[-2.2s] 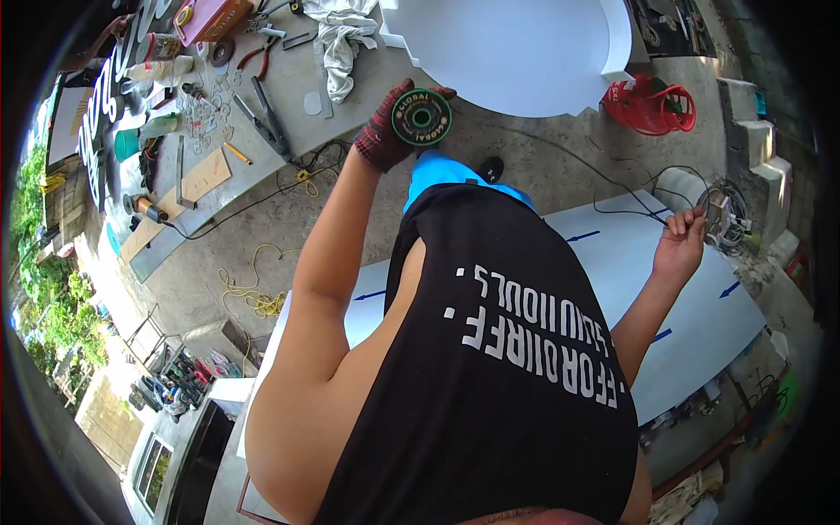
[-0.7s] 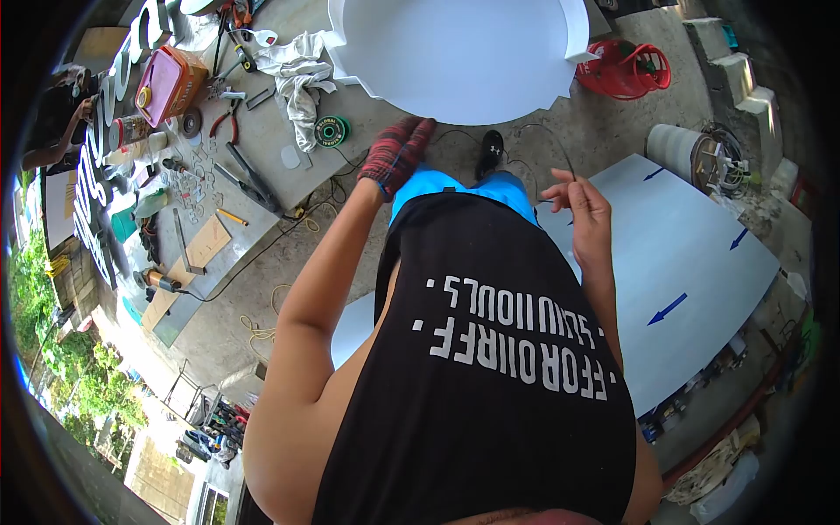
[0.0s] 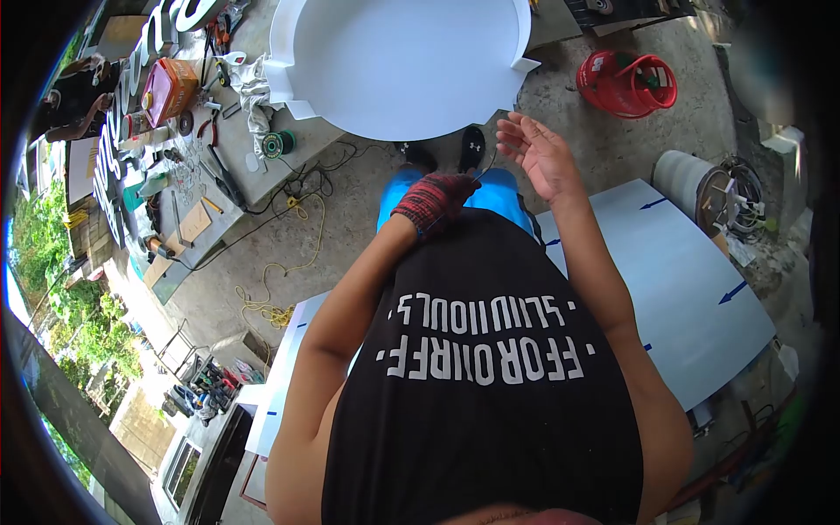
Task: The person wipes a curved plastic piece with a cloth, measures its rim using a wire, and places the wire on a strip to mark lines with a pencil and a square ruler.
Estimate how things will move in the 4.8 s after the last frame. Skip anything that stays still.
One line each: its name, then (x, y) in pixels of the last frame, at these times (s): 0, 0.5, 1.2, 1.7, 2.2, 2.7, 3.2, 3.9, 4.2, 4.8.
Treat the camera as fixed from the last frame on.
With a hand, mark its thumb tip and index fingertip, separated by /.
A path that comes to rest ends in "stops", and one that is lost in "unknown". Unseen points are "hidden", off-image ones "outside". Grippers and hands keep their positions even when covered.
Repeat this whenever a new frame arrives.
thin black wire: (493, 157) (509, 161) (507, 136) (519, 109) (518, 104) (512, 98) (517, 95) stops
left hand: (468, 193)/(476, 186) (487, 188)/(499, 173) (501, 152)/(505, 157) (502, 124)/(505, 118) (507, 123)/(501, 122) (507, 112)/(499, 112) (510, 108)/(504, 111) (507, 106)/(501, 108) (506, 108)/(502, 102) (508, 113)/(512, 99)
right hand: (529, 117)/(510, 118) (526, 139)/(508, 153) (504, 131)/(501, 122) (533, 93)/(536, 93) (524, 79)/(526, 79) stops

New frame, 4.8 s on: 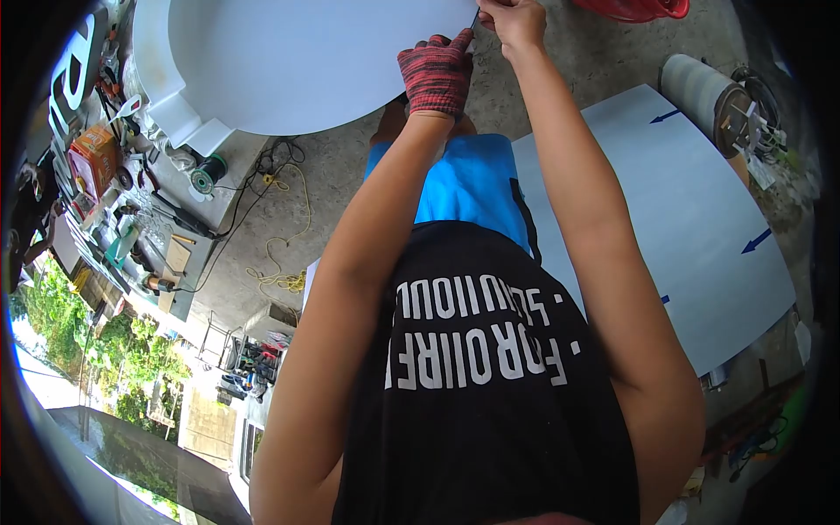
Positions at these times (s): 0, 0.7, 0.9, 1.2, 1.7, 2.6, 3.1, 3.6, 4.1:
thin black wire: (474, 21) (473, 26) (473, 27) (476, 29) (466, 58) (470, 32) (467, 39) stops
left hand: (466, 56)/(468, 35) (465, 61)/(466, 45) (466, 62)/(466, 45) (466, 63)/(466, 44) (476, 76)/(455, 68) (468, 44)/(475, 58) (467, 45)/(474, 57) (471, 58)/(479, 58) (468, 53)/(467, 49)
right hand: (480, 0)/(482, 2) outside/(482, 2) outside/(481, 2) (470, 25)/(473, 25) (468, 32)/(472, 35) (481, 31)/(482, 18) (471, 34)/(473, 29) (467, 34)/(464, 26) (467, 37)/(464, 29)

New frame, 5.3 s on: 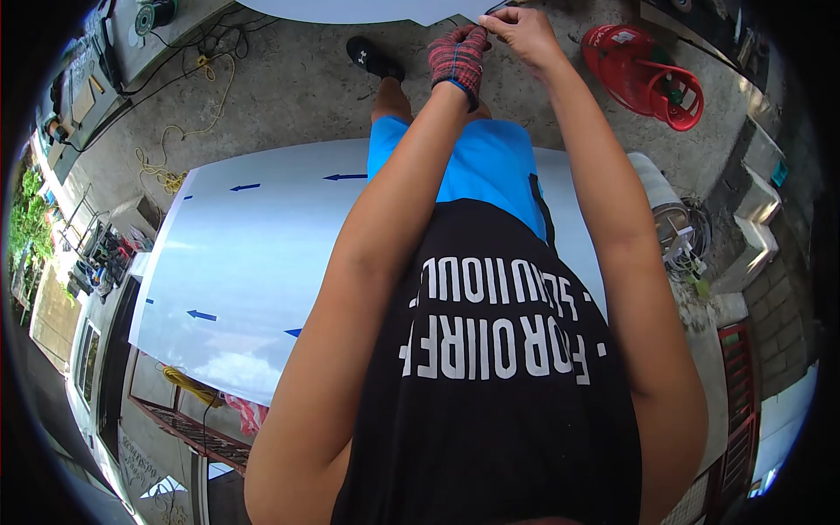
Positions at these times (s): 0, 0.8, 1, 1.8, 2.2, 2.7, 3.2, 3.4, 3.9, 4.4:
thin black wire: (478, 24) (472, 24) (474, 23) (468, 20) (469, 19) (496, 4) (447, 16) stops
left hand: (483, 29)/(481, 30) (460, 18)/(457, 16) (463, 9)/(458, 10) (450, 7)/(445, 4) (447, 2)/(439, 3) (449, 7)/(440, 8) (429, 22)/(427, 16) (423, 31)/(416, 25) stops
right hand: (478, 20)/(484, 21) (492, 22)/(490, 24) (485, 21)/(495, 25) (484, 20)/(488, 23) (484, 20)/(492, 24) (458, 17)/(468, 19) stops

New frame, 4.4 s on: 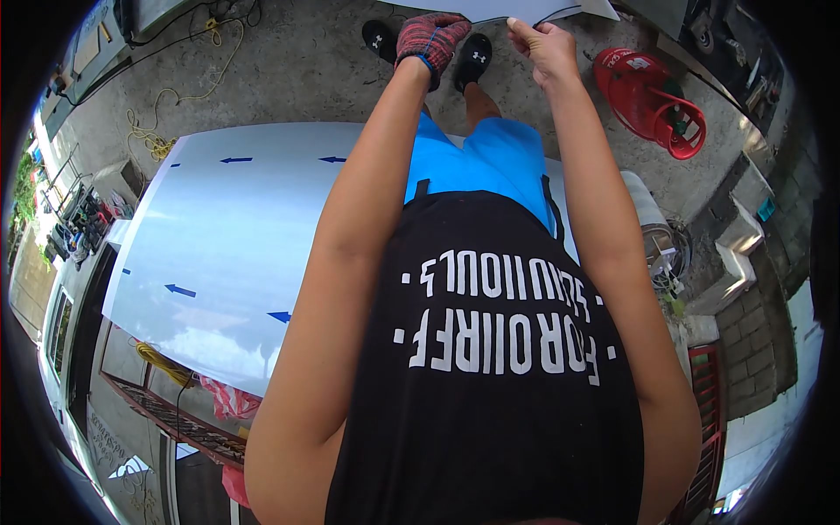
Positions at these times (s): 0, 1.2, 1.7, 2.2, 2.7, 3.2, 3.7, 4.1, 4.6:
thin black wire: (490, 20) (471, 21) (468, 16) (467, 16) (464, 12) (456, 10) (444, 10) stops
left hand: (468, 26)/(461, 22) (461, 28)/(453, 19) (456, 2)/outside (454, 5)/(445, 1) unknown
right hand: (507, 21)/(515, 24) (476, 22)/(478, 25) (476, 22)/(479, 26) (475, 22)/(480, 27) (468, 18)/(474, 24) stops

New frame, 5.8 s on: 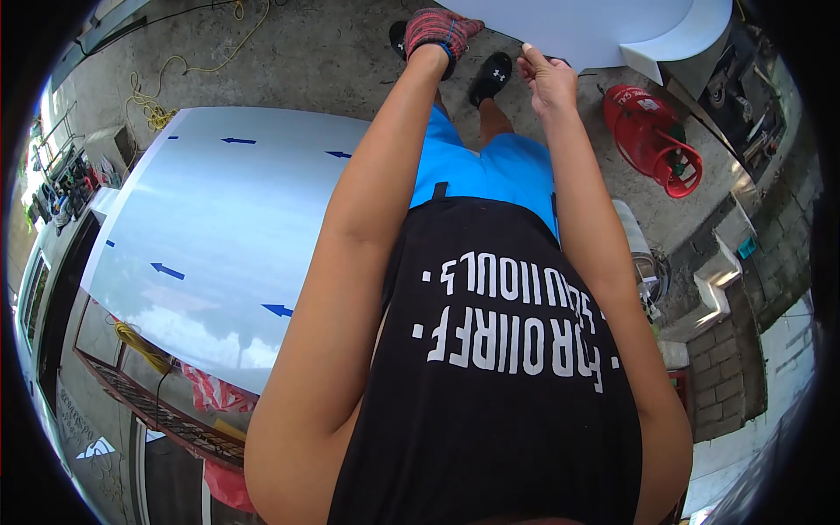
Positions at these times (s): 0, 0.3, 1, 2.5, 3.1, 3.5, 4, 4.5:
thin black wire: (504, 35) (525, 48) (465, 18) (466, 19) (500, 32) outside stops
left hand: (477, 27)/(457, 24) (480, 27)/(464, 26) (440, 2)/outside (442, 6)/(429, 3) (442, 3)/outside outside stops
right hand: (524, 45)/(530, 51) (490, 28)/(488, 34) (491, 27)/(486, 34) (489, 27)/(486, 34) (450, 7)/(447, 13) stops

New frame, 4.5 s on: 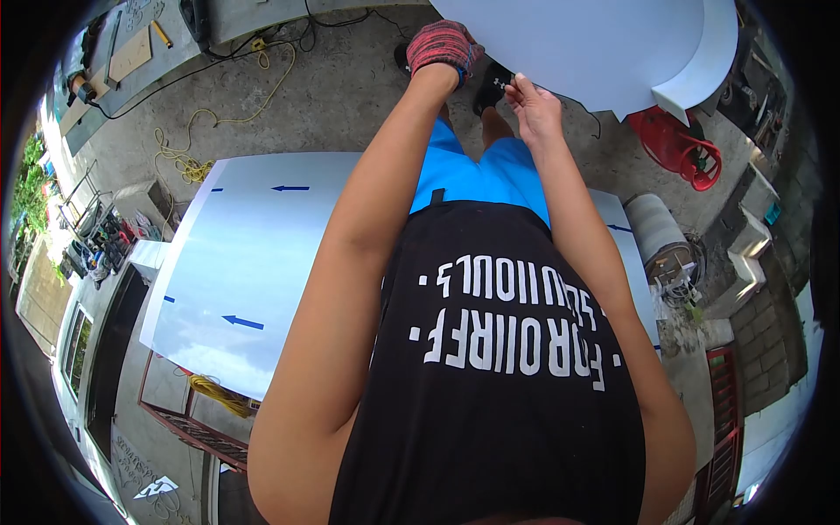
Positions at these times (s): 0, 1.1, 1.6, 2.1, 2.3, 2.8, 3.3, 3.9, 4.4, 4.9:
thin black wire: (499, 63) (472, 41) (471, 43) (472, 42) (472, 41) (472, 42) (473, 43) (468, 38) (450, 23) (447, 20)
left hand: (481, 51)/(467, 45) (450, 26)/(437, 19) (453, 26)/(439, 18) (451, 25)/(437, 28) (449, 19)/(433, 16) (446, 20)/(430, 19) (450, 19)/(432, 13) (446, 22)/(434, 18) (437, 5)/(429, 2) outside
right hand: (519, 74)/(515, 79) (490, 56)/(486, 61) (490, 56)/(486, 61) (490, 56)/(486, 61) (490, 56)/(487, 61) (490, 56)/(487, 60) (490, 56)/(487, 60) (480, 47)/(475, 51) (462, 35)/(460, 38) unknown

